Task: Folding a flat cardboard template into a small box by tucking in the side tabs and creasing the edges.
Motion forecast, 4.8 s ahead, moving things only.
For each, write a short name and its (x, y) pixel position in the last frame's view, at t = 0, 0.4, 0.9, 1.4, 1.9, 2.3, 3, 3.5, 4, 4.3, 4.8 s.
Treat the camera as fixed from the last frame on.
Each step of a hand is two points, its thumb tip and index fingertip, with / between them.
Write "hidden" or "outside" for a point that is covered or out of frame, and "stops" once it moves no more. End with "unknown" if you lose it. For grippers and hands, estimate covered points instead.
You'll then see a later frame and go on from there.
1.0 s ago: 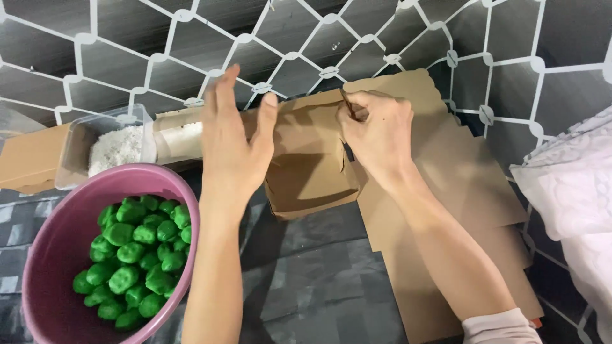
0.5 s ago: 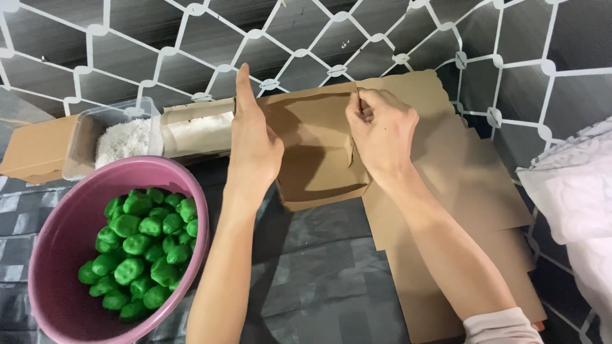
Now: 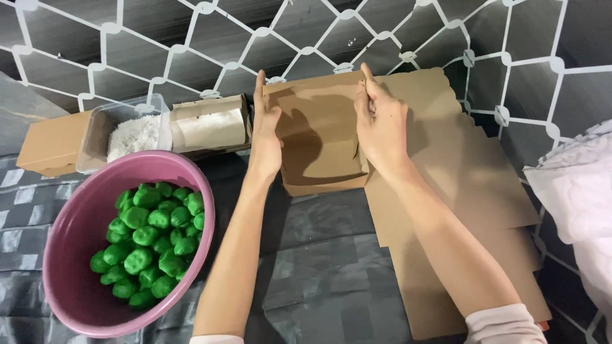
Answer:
left hand: (274, 110)/(258, 72) (271, 99)/(252, 74) (270, 122)/(267, 102) (278, 112)/(258, 91) (388, 175)/(353, 162) (368, 201)/(356, 163) (361, 205)/(359, 172) (357, 197)/(358, 169) (291, 137)/(284, 145) (275, 161)/(275, 163) (277, 161)/(277, 160)
right hand: (366, 93)/(363, 67) (353, 92)/(353, 71) (386, 78)/(342, 76) (343, 105)/(347, 106) (356, 139)/(371, 129) (352, 141)/(365, 130) (358, 140)/(367, 140) (360, 153)/(366, 140) (352, 141)/(365, 134) (358, 143)/(371, 136) (345, 163)/(363, 140)

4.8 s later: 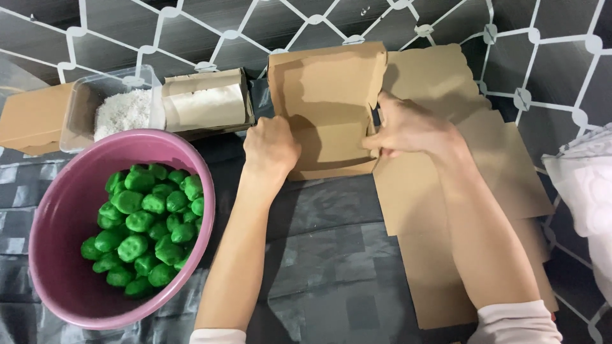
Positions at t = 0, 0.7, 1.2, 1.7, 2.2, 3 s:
brown cardboard clamshell box: (327, 113) (330, 115) (330, 121) (334, 144) (335, 147) (330, 153)
left hand: (282, 144)/(281, 142) (279, 107)/(250, 64) (261, 120)/(268, 118) (273, 152)/(284, 111) (320, 177)/(263, 122) (290, 160)/(277, 139)
right hand: (359, 148)/(378, 123) (382, 85)/(380, 47) (391, 101)/(389, 96) (396, 132)/(368, 120) (371, 200)/(343, 120) (347, 116)/(373, 132)

